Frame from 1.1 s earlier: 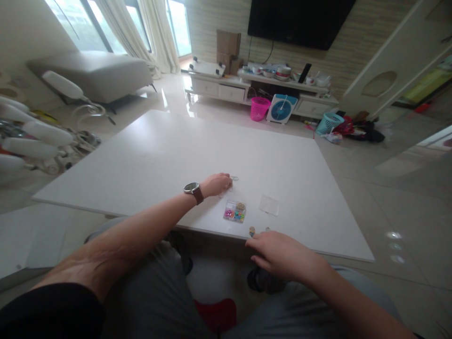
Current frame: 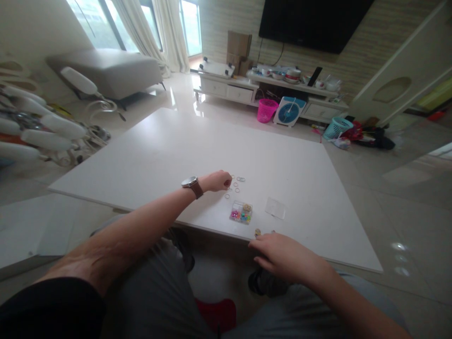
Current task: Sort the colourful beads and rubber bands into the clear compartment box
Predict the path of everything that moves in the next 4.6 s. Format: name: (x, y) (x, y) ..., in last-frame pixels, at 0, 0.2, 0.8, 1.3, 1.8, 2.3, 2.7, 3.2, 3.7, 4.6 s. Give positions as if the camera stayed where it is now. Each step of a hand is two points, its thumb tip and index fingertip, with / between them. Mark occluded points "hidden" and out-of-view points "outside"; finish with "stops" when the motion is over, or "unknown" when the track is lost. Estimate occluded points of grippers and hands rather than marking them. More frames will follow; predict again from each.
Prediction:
pale rubber band: (230, 186) (231, 185) (241, 202) (240, 204) hidden hidden hidden hidden hidden hidden
yellowish rubber band: (227, 197) (227, 197) (227, 197) (227, 197) (227, 197) (229, 193) (232, 191) (241, 202) (241, 205) hidden
left hand: (226, 188)/(227, 189) (229, 188)/(230, 190) (238, 205)/(240, 207) (237, 203)/(241, 207) (227, 186)/(231, 188) (225, 194)/(226, 195) (229, 193)/(229, 195) (239, 199)/(240, 204) (239, 204)/(241, 208) (232, 192)/(233, 195)

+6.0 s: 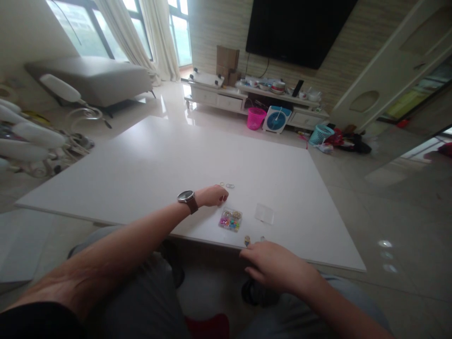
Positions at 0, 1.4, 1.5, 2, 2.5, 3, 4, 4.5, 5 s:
light orange rubber band: (222, 184) (219, 186) (219, 186) (216, 187) (214, 189) hidden hidden hidden hidden
red rubber band: hidden hidden hidden (214, 190) (213, 192) (210, 195) (217, 198) (229, 207) hidden
left hand: (217, 202)/(223, 203) (217, 191)/(223, 190) (217, 190)/(220, 192) (213, 192)/(221, 187) (210, 194)/(215, 194) (210, 194)/(213, 196) (215, 198)/(214, 200) (226, 205)/(228, 208) (224, 196)/(234, 190)

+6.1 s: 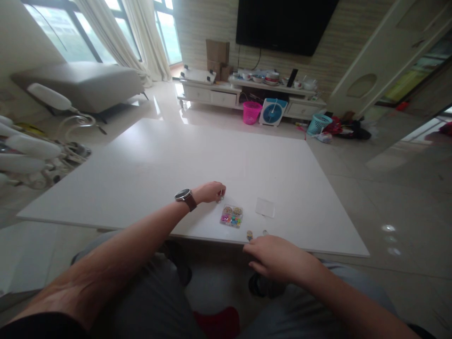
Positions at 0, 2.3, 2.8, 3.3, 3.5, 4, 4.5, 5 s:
dark green rubber band: (221, 198) (176, 220) (180, 218) (184, 215) (192, 217) (211, 208) (221, 208) (227, 208)
olive rubber band: (218, 200) hidden hidden hidden hidden (229, 204) hidden hidden
left hand: (219, 198)/(222, 197) (169, 221)/(167, 220) unknown

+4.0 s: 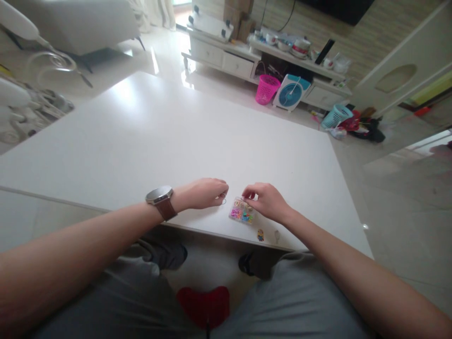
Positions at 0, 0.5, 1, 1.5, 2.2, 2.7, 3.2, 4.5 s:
clear plastic lid: hidden hidden hidden hidden hidden hidden (275, 201) (246, 202)
dark green rubber band: (223, 201) (233, 201) (240, 202) hidden hidden hidden hidden hidden
left hand: (221, 198)/(221, 200) (232, 198)/(232, 199) (239, 200)/(240, 203) (237, 201)/(239, 203) (235, 205)/(238, 205) (231, 196)/(236, 197) (232, 220)/(241, 207) (231, 215)/(236, 196)
right hand: (245, 200)/(243, 201) (252, 193)/(249, 193) (253, 192)/(251, 193) (255, 203)/(252, 204) (253, 208)/(250, 209) (244, 201)/(242, 200) (267, 202)/(264, 189) (247, 215)/(238, 194)

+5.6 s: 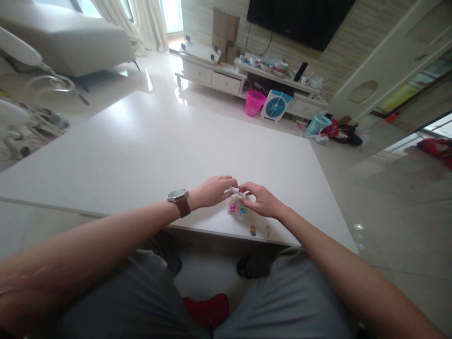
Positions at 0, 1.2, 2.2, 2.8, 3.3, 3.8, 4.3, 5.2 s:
left hand: (235, 192)/(236, 191) (236, 214)/(236, 200) stops
right hand: (241, 200)/(238, 193) (244, 213)/(238, 196) (246, 213)/(237, 196) (244, 213)/(236, 194) (242, 213)/(236, 194) (243, 208)/(236, 192) (241, 215)/(234, 193) (241, 215)/(233, 195)

